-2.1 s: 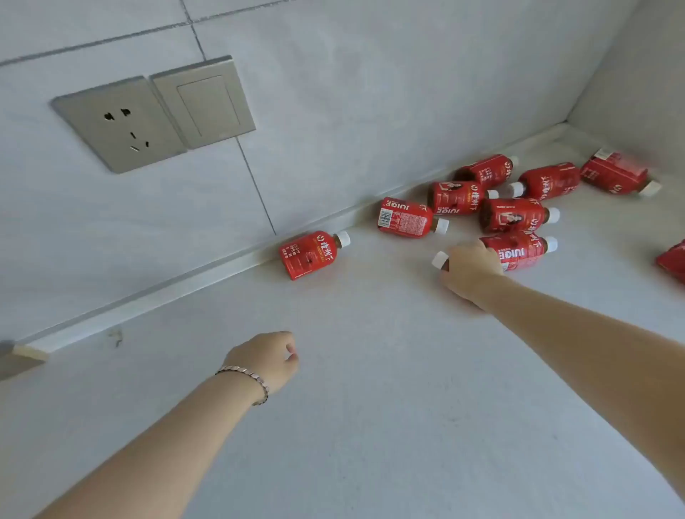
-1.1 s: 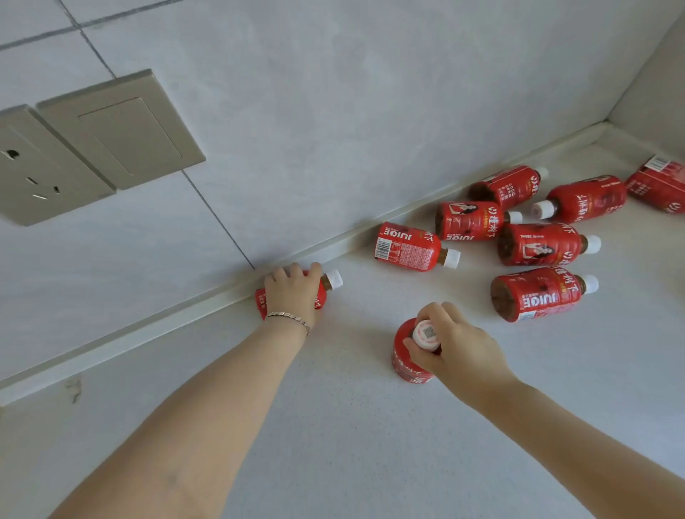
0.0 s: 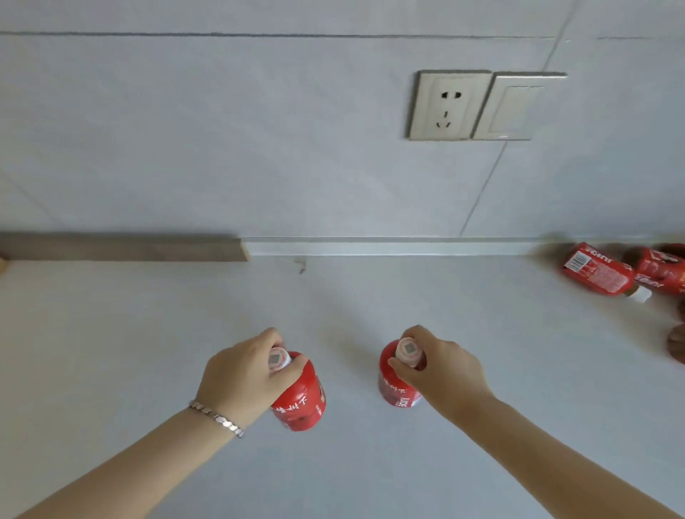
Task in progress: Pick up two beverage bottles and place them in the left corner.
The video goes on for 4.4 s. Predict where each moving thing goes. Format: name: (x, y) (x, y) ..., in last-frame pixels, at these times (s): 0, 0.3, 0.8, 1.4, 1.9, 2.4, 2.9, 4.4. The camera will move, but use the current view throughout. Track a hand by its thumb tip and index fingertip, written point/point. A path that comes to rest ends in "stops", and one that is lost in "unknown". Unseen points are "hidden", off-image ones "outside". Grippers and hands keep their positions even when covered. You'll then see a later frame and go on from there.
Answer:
red juice bottle: (401, 372) (209, 343) (87, 297) (82, 294) stops
red juice bottle: (296, 393) (76, 353) (28, 313) (16, 309) stops
left hand: (307, 358)/(280, 358) (69, 308)/(42, 320) (1, 285)/outside (102, 360)/(101, 364) (502, 452)/(506, 467) outside outside outside
right hand: (392, 355)/(399, 342) (174, 328)/(192, 313) (41, 280)/(62, 268) (216, 370)/(235, 364) outside outside outside outside

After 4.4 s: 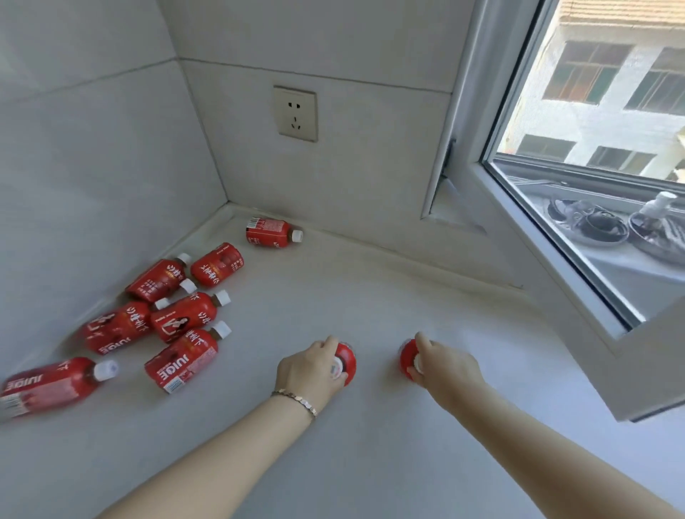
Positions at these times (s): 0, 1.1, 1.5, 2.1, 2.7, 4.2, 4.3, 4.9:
red juice bottle: (53, 386) (53, 386) (53, 386) (53, 386) (53, 386) (51, 380) (50, 384) (56, 440)

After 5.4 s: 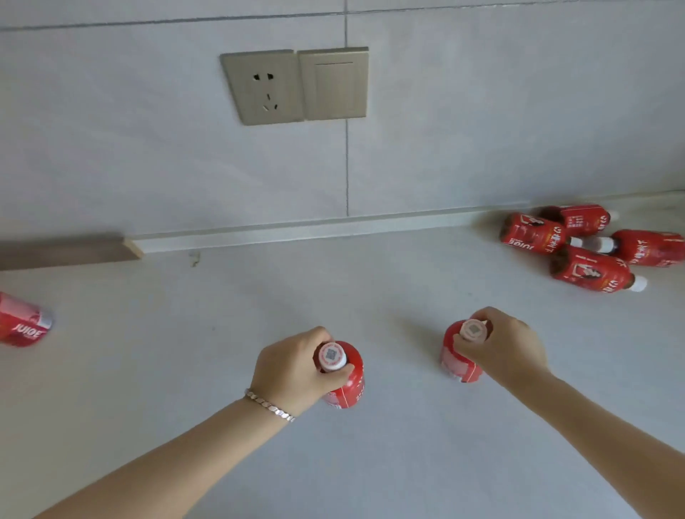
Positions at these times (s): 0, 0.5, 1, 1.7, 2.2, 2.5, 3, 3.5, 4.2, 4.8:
red juice bottle: (464, 351) outside outside outside stops
red juice bottle: (341, 375) outside outside outside stops
red juice bottle: (594, 271) (594, 271) (594, 271) (594, 271) (594, 271) (594, 271) (608, 278) (611, 281) (598, 285) (452, 351)
red juice bottle: (536, 234) (536, 234) (536, 234) (536, 234) (536, 234) (536, 234) (536, 234) (533, 236) (539, 264) (323, 351)
left hand: (351, 372)/(332, 355) outside outside (108, 379)/(109, 383) (390, 333)/(390, 337) (442, 307)/(442, 311) (509, 261)/(507, 256) (550, 253)/(543, 224) (543, 247)/(525, 233) (333, 335)/(311, 331)
right hand: (455, 338)/(465, 331) (6, 414)/(34, 388) outside (222, 390)/(239, 378) (532, 371)/(527, 366) (620, 305)/(622, 287) (634, 305)/(644, 289) (606, 272)/(611, 258) (589, 266)/(601, 261) (441, 334)/(441, 315)

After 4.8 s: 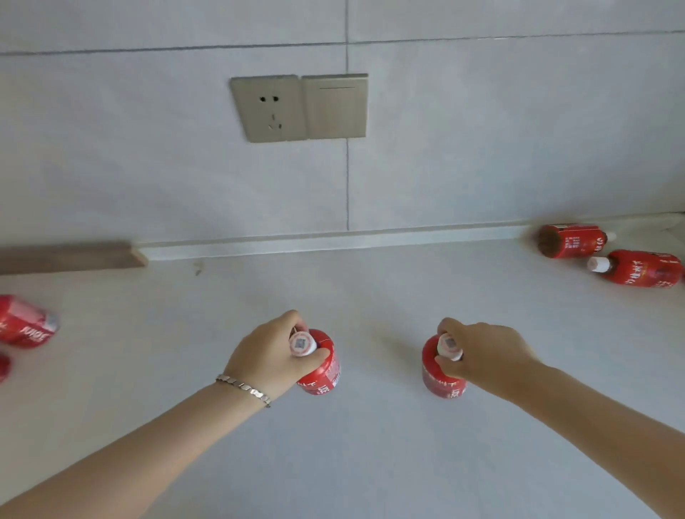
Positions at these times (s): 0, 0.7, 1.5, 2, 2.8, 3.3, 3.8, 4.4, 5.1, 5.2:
red juice bottle: (444, 366) (38, 400) (18, 367) stops
red juice bottle: (316, 362) outside outside stops
red juice bottle: (642, 269) (642, 269) (642, 269) (642, 269) (644, 269) (660, 300) (657, 301) (660, 300) (621, 318) (584, 347)
red juice bottle: (574, 241) (574, 241) (574, 241) (574, 241) (574, 241) (574, 241) (579, 239) (557, 265) (519, 318) (482, 335)
left hand: (327, 346)/(305, 342) outside (31, 415)/(24, 425) (400, 356)/(401, 361) (517, 290)/(528, 294) (522, 283)/(526, 286) (588, 258)/(589, 226) (570, 282)/(562, 248) (529, 292)/(512, 288) (494, 308)/(478, 306)
right hand: (434, 348)/(434, 329) outside (147, 402)/(160, 391) (532, 376)/(528, 372) (606, 279)/(598, 251) (673, 279)/(681, 273) (664, 277)/(675, 275) (663, 277)/(677, 275) (621, 315)/(629, 312) (580, 322)/(590, 318)

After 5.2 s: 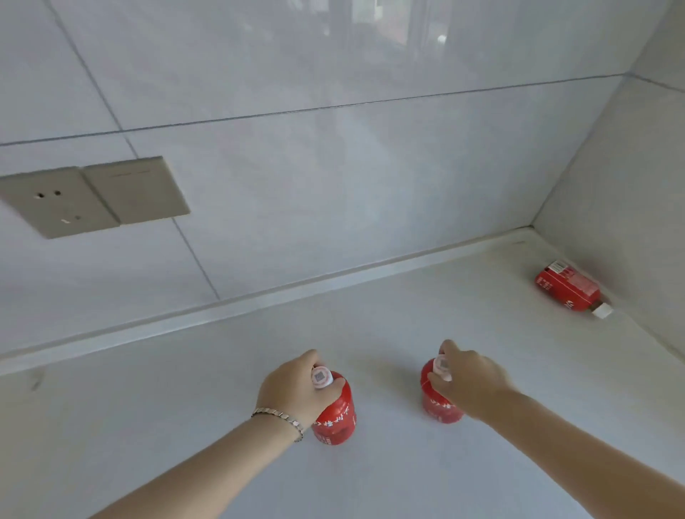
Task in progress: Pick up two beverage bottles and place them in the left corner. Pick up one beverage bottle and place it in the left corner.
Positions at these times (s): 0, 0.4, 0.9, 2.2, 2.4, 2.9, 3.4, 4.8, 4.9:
red juice bottle: (442, 390) (105, 495) outside outside stops
red juice bottle: (333, 408) outside outside hidden hidden hidden hidden hidden hidden
red juice bottle: (570, 288) (570, 288) (570, 288) (570, 288) (570, 288) (570, 288) (570, 288) (551, 377) (540, 376)
left hand: (344, 373)/(323, 377) outside outside outside outside (362, 427)/(367, 441) (464, 344)/(474, 353) (451, 352)/(455, 357) (446, 356)/(450, 362)
right hand: (432, 365)/(443, 357) (78, 494)/(109, 451) outside outside outside (504, 450)/(499, 437) (584, 338)/(599, 309) (578, 364)/(569, 367) (560, 369)/(549, 366)

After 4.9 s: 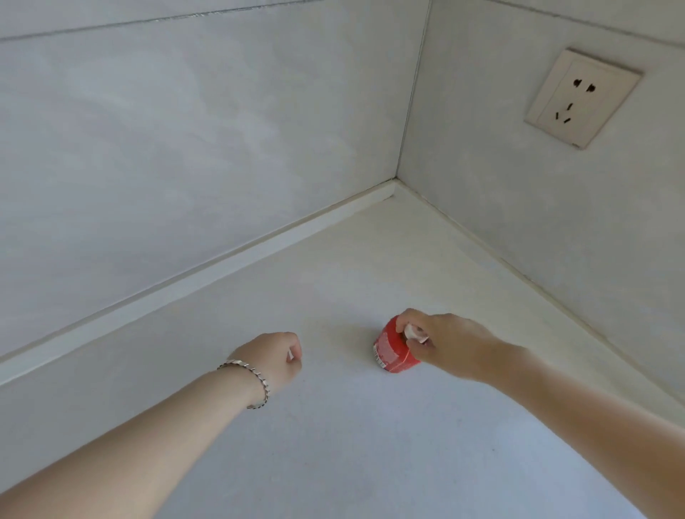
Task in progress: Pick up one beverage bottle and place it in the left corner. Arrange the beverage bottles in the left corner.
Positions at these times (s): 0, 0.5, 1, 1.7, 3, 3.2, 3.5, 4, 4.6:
red juice bottle: (398, 345) (318, 407) outside hidden hidden hidden hidden hidden hidden
left hand: (295, 351)/(300, 357) outside unknown
right hand: (408, 335)/(399, 334) (293, 415)/(308, 389) unknown

